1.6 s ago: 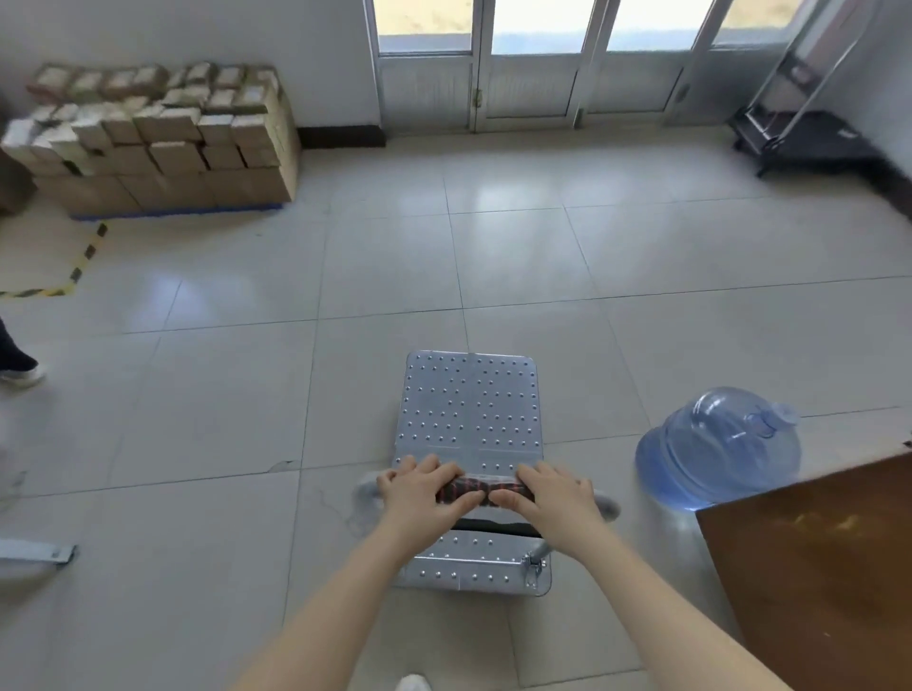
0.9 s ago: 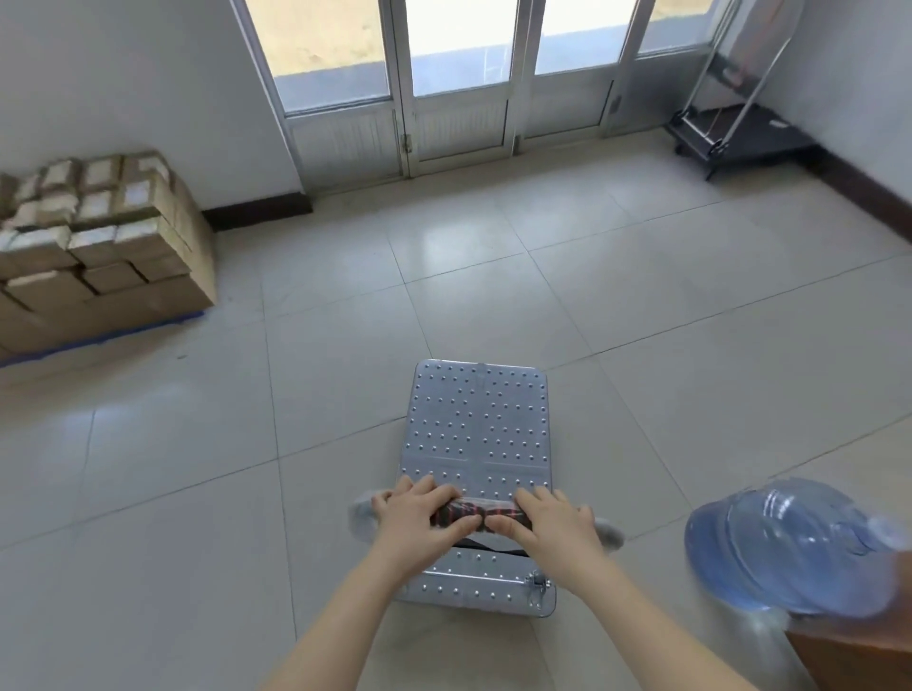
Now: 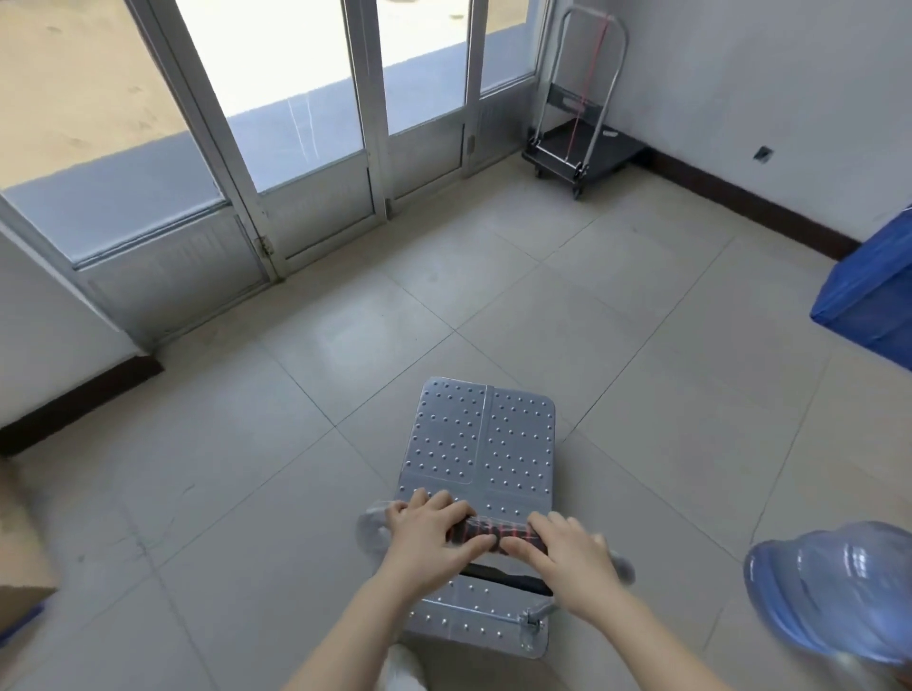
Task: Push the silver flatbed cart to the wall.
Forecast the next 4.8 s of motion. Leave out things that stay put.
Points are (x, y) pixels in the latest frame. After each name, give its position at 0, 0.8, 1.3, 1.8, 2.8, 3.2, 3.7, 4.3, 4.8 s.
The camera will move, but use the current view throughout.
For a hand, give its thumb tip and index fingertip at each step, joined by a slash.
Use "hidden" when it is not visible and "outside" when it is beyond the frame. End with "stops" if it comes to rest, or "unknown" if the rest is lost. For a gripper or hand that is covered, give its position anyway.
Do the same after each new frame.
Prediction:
silver flatbed cart: (477, 496) (449, 220) (524, 166) (588, 115) (682, 60) (709, 45) (726, 28) (741, 23) (746, 18)
left hand: (494, 538)/(473, 523) (463, 264)/(458, 272) (528, 199)/(519, 206) (582, 133)/(573, 151) (674, 71)/(663, 90) (705, 57)/(691, 75) (725, 43)/(712, 61) (735, 37)/(722, 56) (735, 36)/(727, 48)
right hand: (517, 545)/(530, 536) (463, 249)/(485, 287) (531, 195)/(545, 220) (584, 141)/(595, 161) (675, 83)/(683, 97) (705, 67)/(712, 82) (725, 55)/(733, 64) (735, 49)/(742, 58) (741, 42)/(745, 52)

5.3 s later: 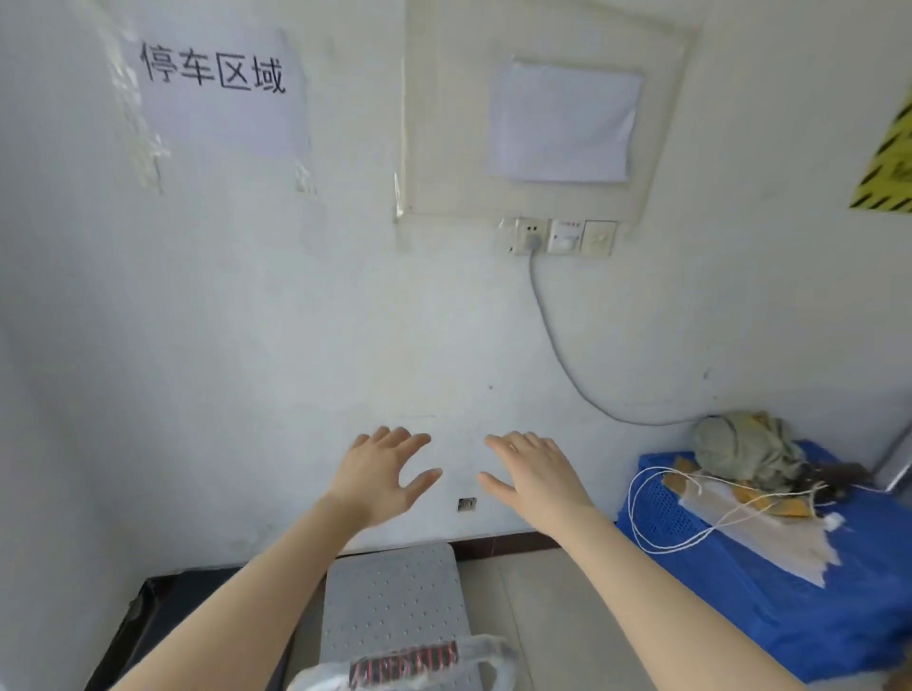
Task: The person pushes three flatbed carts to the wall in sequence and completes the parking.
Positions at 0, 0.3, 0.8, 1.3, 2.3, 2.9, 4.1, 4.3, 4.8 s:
left hand: (442, 469)/(429, 433) (510, 372)/(508, 332) outside unknown
right hand: (480, 468)/(486, 435) (573, 378)/(589, 355) outside unknown

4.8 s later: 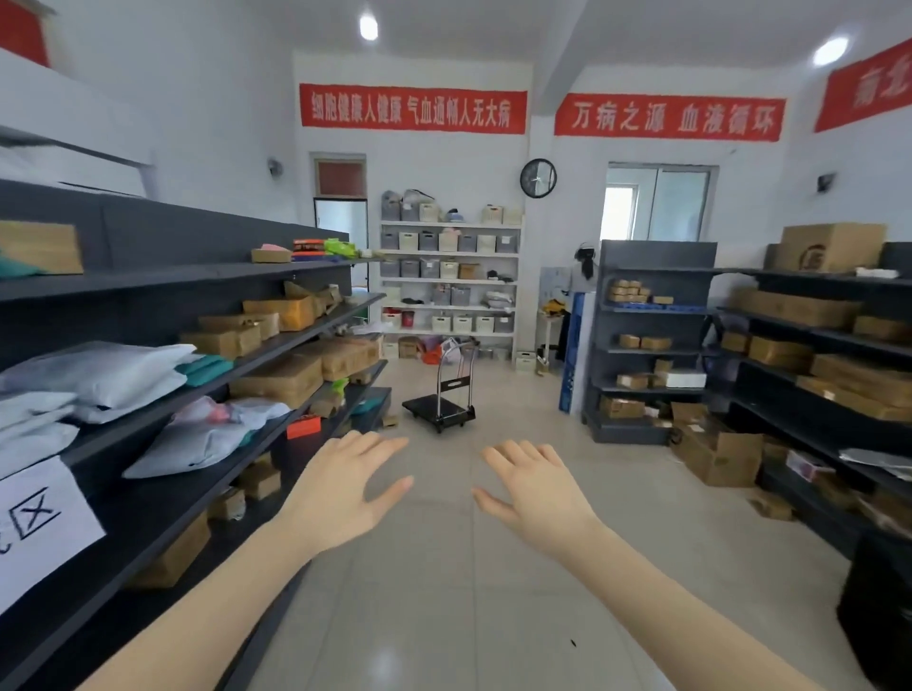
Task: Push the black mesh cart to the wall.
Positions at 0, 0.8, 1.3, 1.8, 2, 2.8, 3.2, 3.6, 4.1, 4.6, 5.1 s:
black mesh cart: (439, 409) (439, 409) (439, 409) (439, 409) (439, 409) (439, 409) (439, 409) (439, 409) (452, 336) stops
left hand: (413, 476)/(405, 440) (477, 340)/(469, 333) (481, 317)/(475, 313) (499, 309)/(496, 306) (498, 304)/(494, 301) (481, 300)/(478, 300) (473, 309)/(469, 310) (466, 319)/(461, 322) (458, 336)/(452, 343) (460, 340)/(456, 349) (469, 343)/(466, 351)
right hand: (477, 491)/(490, 475) (504, 343)/(504, 338) (487, 325)/(488, 323) (505, 310)/(507, 305) (504, 305)/(506, 301) (485, 301)/(486, 299) (484, 307)/(484, 306) (474, 319)/(473, 319) (462, 332)/(462, 339) (462, 337)/(464, 346) (470, 336)/(468, 347)

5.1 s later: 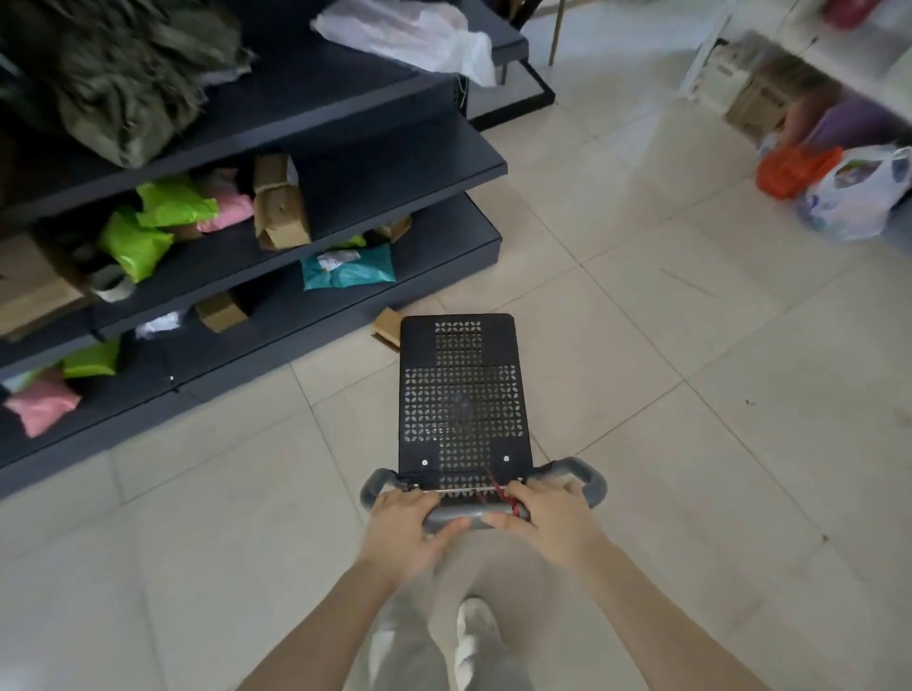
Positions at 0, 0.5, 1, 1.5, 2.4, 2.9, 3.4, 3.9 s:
black mesh cart: (462, 409) (323, 499) outside outside outside outside hidden hidden
left hand: (468, 520)/(441, 514) (374, 604)/(350, 619) outside outside outside outside unknown
right hand: (498, 516)/(507, 491) (390, 594)/(413, 540) outside/(271, 681) outside outside outside unknown

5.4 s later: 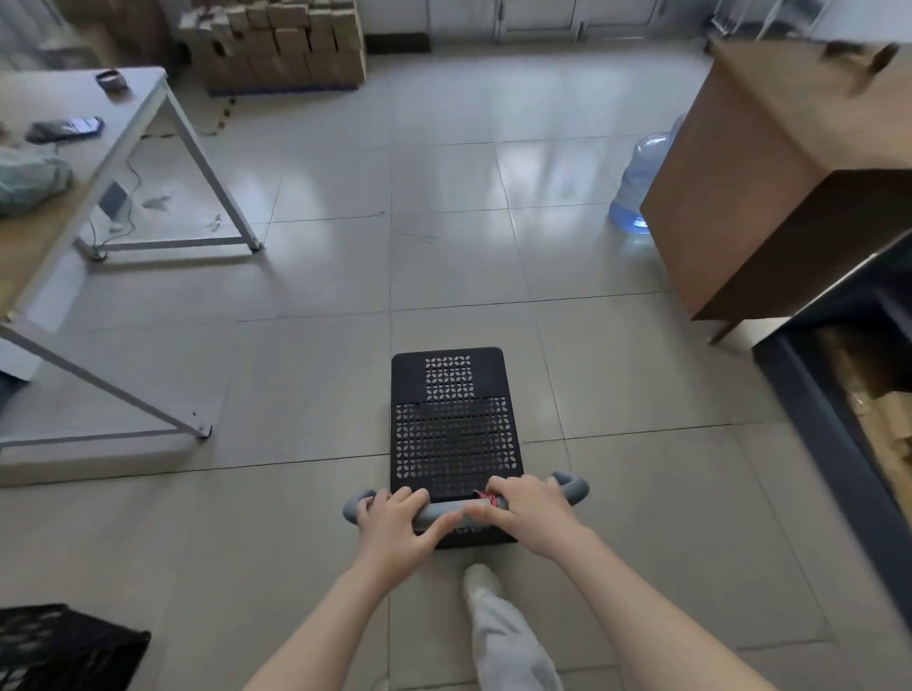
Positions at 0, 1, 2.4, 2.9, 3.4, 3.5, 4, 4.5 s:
black mesh cart: (455, 440) (434, 268) (492, 137) (541, 117) (583, 94) (596, 89) (655, 84) (716, 77)
left hand: (457, 514)/(423, 520) (401, 182)/(390, 206) (458, 10)/(445, 31) outside outside outside outside outside
right hand: (466, 501)/(501, 505) (407, 175)/(426, 189) outside/(471, 33) outside/(529, 2) outside outside outside outside

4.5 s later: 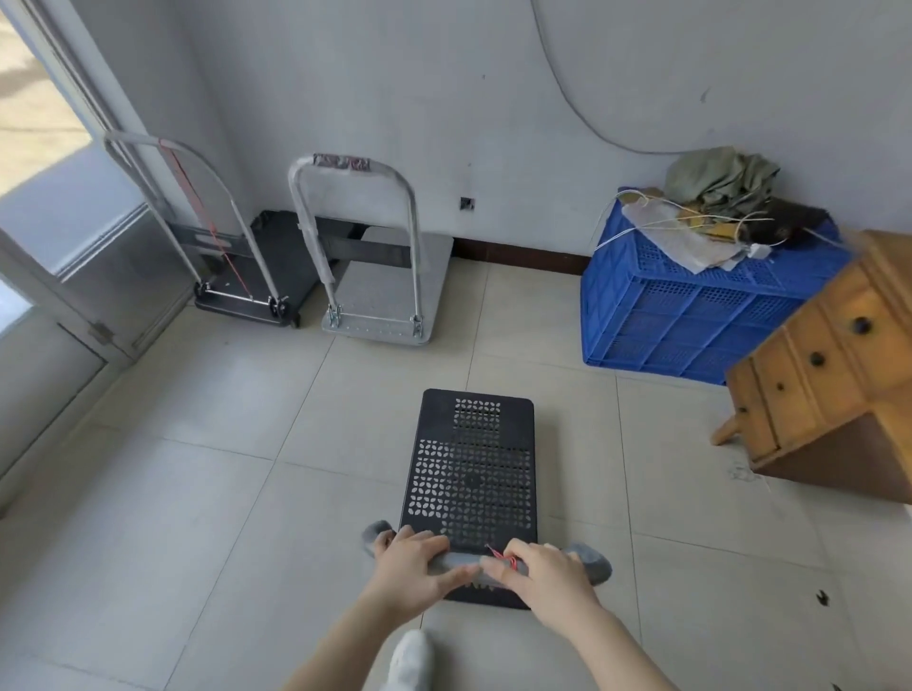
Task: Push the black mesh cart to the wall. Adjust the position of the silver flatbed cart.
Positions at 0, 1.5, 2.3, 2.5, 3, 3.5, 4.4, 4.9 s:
silver flatbed cart: (390, 281) (390, 281) (390, 281) (390, 281) (390, 281) (390, 281) (345, 148) (346, 145)
black mesh cart: (472, 487) (516, 171) (528, 155) (530, 153) (508, 289) stops
left hand: (479, 570)/(432, 572) (523, 183)/(501, 205) (531, 159)/(510, 186) (532, 159)/(510, 181) (516, 126)/(505, 129) (375, 110)/(372, 110) (341, 141)/(343, 161) (341, 134)/(345, 155)
right hand: (484, 560)/(507, 561) (525, 184)/(534, 208) (535, 163)/(541, 189) (537, 159)/(542, 189) (527, 139)/(533, 146) (392, 116)/(406, 124) (357, 152)/(373, 162) (359, 146)/(373, 157)

